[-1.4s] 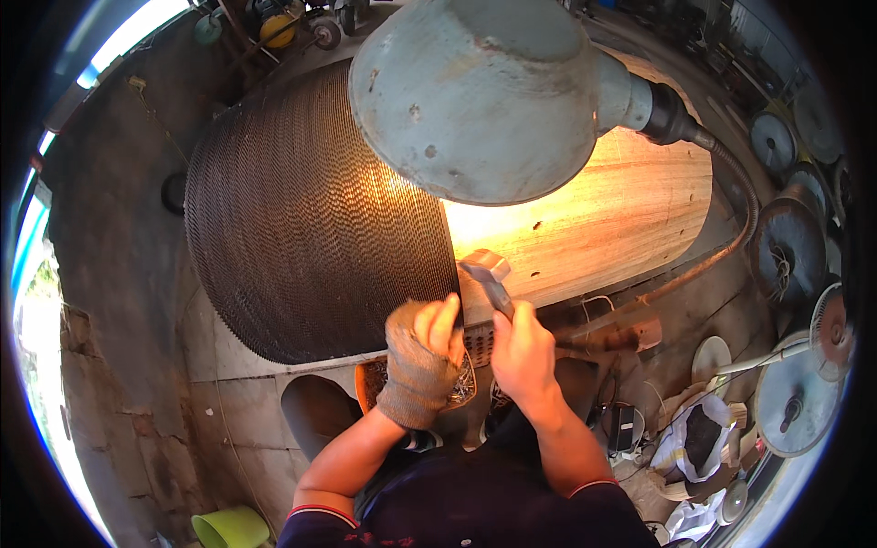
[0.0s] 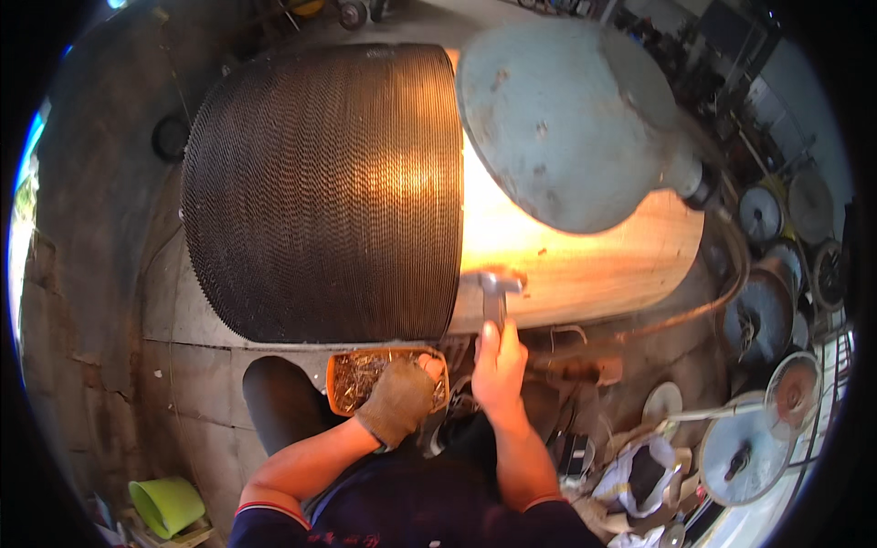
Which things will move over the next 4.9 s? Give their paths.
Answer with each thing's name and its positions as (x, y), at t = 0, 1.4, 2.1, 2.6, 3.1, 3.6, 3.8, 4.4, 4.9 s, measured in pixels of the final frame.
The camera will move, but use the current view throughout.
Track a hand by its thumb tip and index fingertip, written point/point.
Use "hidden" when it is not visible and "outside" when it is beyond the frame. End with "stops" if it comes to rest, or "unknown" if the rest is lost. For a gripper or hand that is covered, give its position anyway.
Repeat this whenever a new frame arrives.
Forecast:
metal hammer: (495, 297) (501, 311) (494, 312) (490, 316) (492, 299) (509, 318) (542, 336) (488, 318) (578, 368)
left hand: (428, 385)/(433, 376) (403, 228)/(413, 200) (402, 217)/(419, 183) (446, 286)/(464, 245) (451, 284)/(459, 235) (418, 402)/(417, 387) (410, 397)/(405, 392) stops
right hand: (492, 328)/(486, 333) (491, 333)/(495, 327) (485, 338)/(492, 339) (487, 344)/(493, 342) (491, 336)/(500, 331) (500, 345)/(503, 339) (517, 354)/(512, 349) (490, 346)/(489, 344) (515, 355)/(510, 354)

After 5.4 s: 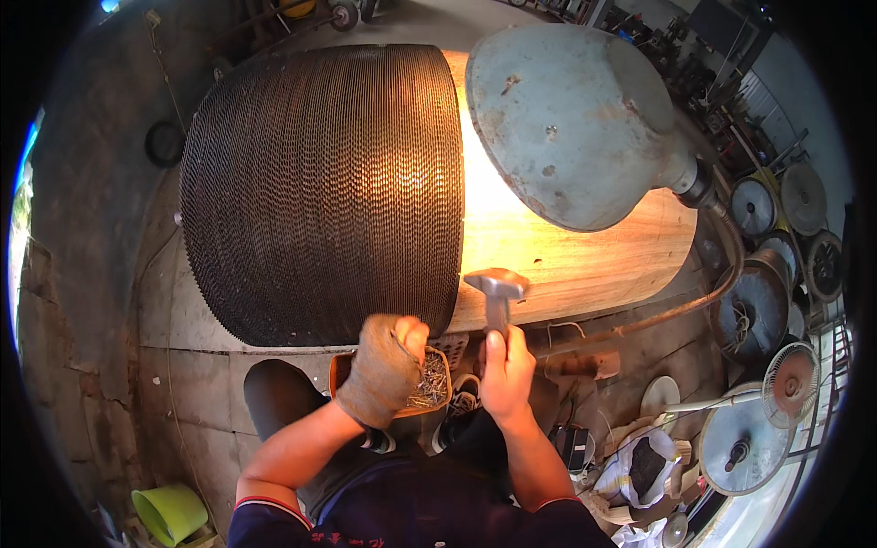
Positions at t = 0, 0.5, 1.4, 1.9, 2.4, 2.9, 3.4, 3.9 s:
metal hammer: (497, 299) (509, 317) (544, 350) (487, 296) (485, 314) (482, 299) (502, 316) (534, 341)
left hand: (418, 348)/(427, 334) (396, 232)/(410, 206) (398, 219)/(409, 192) (384, 183)/(393, 155) (438, 280)/(462, 241) (451, 271)/(462, 223) (448, 320)/(454, 273) (415, 400)/(410, 392)

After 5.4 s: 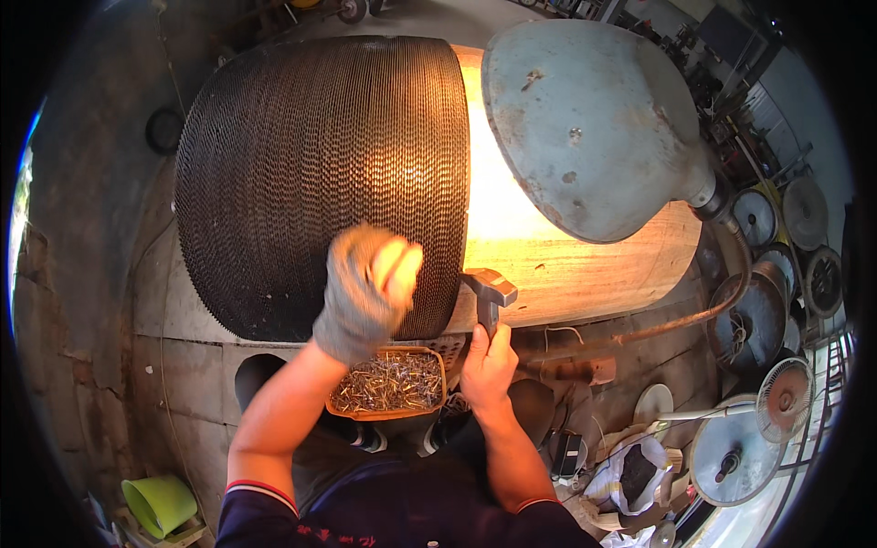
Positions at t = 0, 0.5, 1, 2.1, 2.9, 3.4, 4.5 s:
metal hammer: (489, 300) (492, 299) (567, 367) (540, 315) (516, 289) (489, 285) (494, 301)
left hand: (408, 272)/(423, 248) (402, 222)/(414, 202) (403, 217)/(413, 196) (397, 205)/(405, 175) (393, 183)/(404, 158) (386, 154)/(396, 129) (458, 269)/(463, 225)
right hand: (477, 330)/(485, 323) (490, 331)/(495, 333) (504, 359)/(505, 347) (501, 328)/(504, 335) (496, 313)/(483, 325) (476, 328)/(479, 328) (492, 330)/(499, 325)

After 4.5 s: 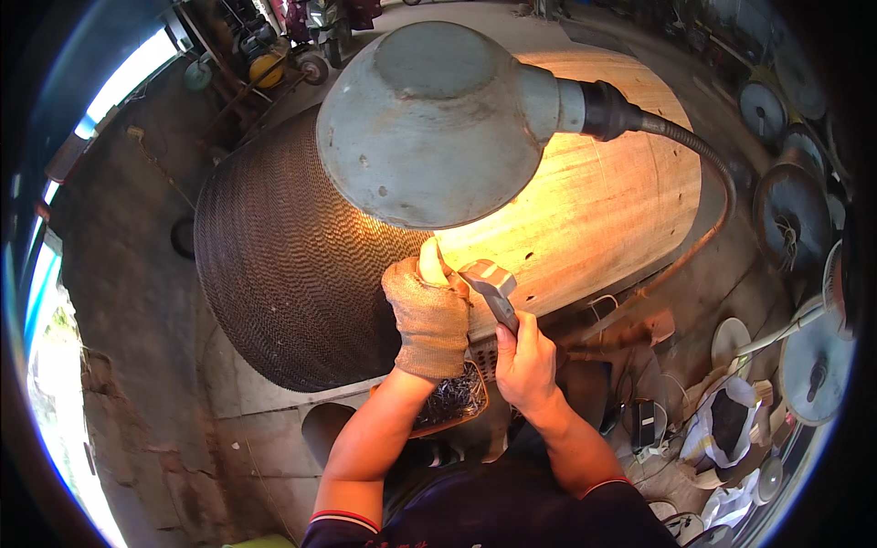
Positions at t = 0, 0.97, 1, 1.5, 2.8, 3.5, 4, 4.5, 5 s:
metal hammer: (493, 295) (491, 288) (505, 295) (498, 291) (560, 320) (544, 310) (500, 299) (499, 310) (497, 302)
large wooden drum partly wrapped in dark toothed strips: (430, 219) (430, 219) (430, 219) (430, 219) (430, 219) (424, 202) (434, 225) (427, 212) (427, 212)
left hand: (451, 277)/(433, 238) (458, 397)/(454, 396) (457, 398)/(454, 397) (455, 401)/(451, 401) (460, 398)/(454, 390) (375, 260)/(371, 241) (355, 241)/(356, 222) (442, 301)/(439, 263) (451, 291)/(438, 248)
right hand: (499, 322)/(506, 315) (499, 318)/(505, 317) (503, 324)/(508, 322) (499, 328)/(508, 319) (515, 335)/(521, 321) (508, 327)/(516, 313) (503, 324)/(512, 320) (503, 340)/(511, 337) (506, 335)/(511, 325)

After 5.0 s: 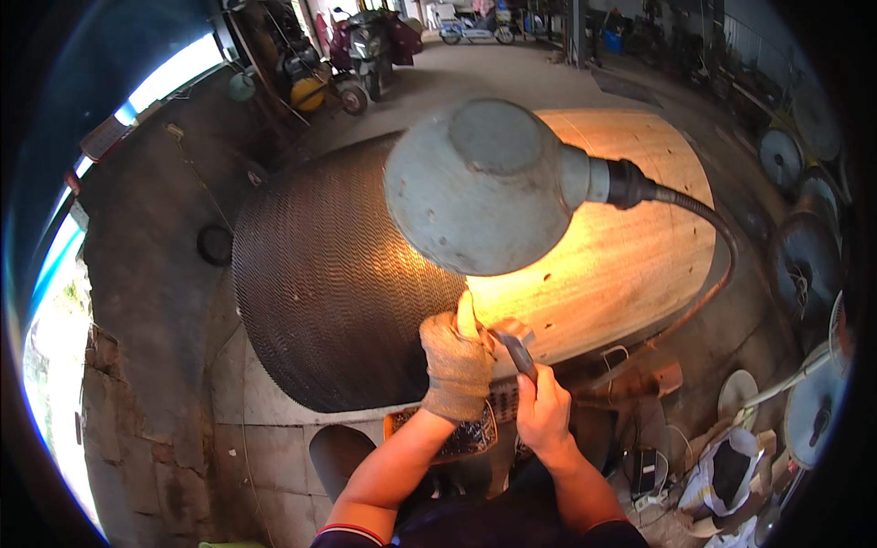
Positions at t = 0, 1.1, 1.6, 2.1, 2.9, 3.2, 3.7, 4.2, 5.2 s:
metal hammer: (515, 347) (560, 363) (530, 353) (604, 388) (520, 347) (521, 340) (549, 358) (508, 362) (534, 345)
left hand: (474, 333)/(467, 292) (475, 447)/(468, 438) (465, 439)/(461, 439) (461, 445)/(457, 442) (424, 301)/(428, 278) (423, 297)/(424, 272) (417, 282)/(415, 257) (459, 329)/(463, 302) (477, 350)/(460, 311)
right hand: (521, 377)/(526, 369) (531, 382)/(533, 377) (526, 385)/(528, 382) (538, 387)/(537, 383) (522, 379)/(532, 373) (529, 381)/(533, 369) (523, 383)/(529, 374) (509, 391)/(521, 385) (530, 371)/(536, 372)

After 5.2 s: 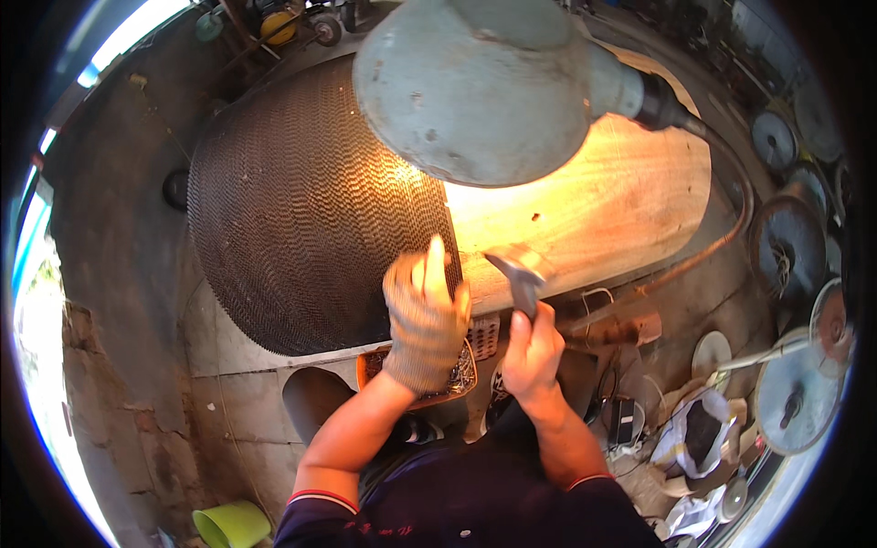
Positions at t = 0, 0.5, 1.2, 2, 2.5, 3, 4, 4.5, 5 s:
metal hammer: (521, 281) (501, 263) (497, 278) (495, 269) (534, 298) (497, 261) (498, 292) (491, 277) (503, 281)
large wooden drum partly wrapped in dark toothed strips: (444, 196) (444, 196) (444, 196) (444, 196) (444, 196) (431, 170) (442, 191) stops
left hand: (457, 284)/(440, 240) (459, 376)/(450, 372) (453, 373)/(449, 368) (386, 228)/(392, 194) (387, 221)/(391, 190) (379, 204)/(380, 174) (442, 267)/(446, 225) (458, 253)/(447, 209) (461, 370)/(457, 352)
right hand: (516, 310)/(521, 311) (501, 305)/(504, 307) (500, 308)/(500, 313) (509, 305)/(517, 295) (516, 324)/(516, 317) (506, 298)/(516, 292) (497, 326)/(508, 321) (495, 310)/(505, 305) (503, 313)/(509, 306)

